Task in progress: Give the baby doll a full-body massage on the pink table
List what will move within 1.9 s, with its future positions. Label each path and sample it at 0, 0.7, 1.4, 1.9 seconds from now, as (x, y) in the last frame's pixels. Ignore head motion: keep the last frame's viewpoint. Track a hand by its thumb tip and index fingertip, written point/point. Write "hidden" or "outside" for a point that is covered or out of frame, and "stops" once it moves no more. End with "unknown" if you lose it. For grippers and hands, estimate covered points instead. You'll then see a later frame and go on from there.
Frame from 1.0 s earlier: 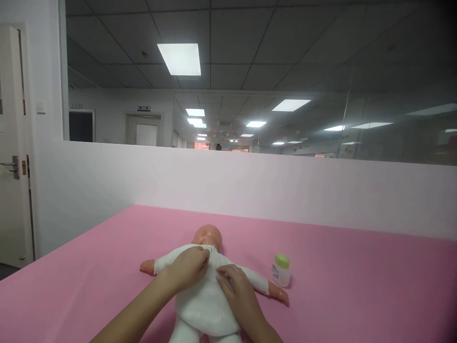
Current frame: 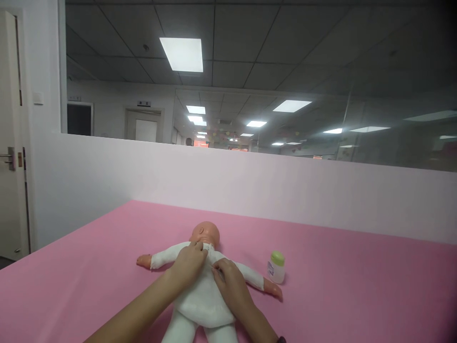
left hand: (200, 258)/(204, 261) (197, 254)/(200, 259) (196, 247)/(200, 248) (196, 250)/(197, 255)
right hand: (216, 268)/(213, 272) (213, 264)/(214, 268) (216, 247)/(214, 246) (212, 252)/(209, 256)

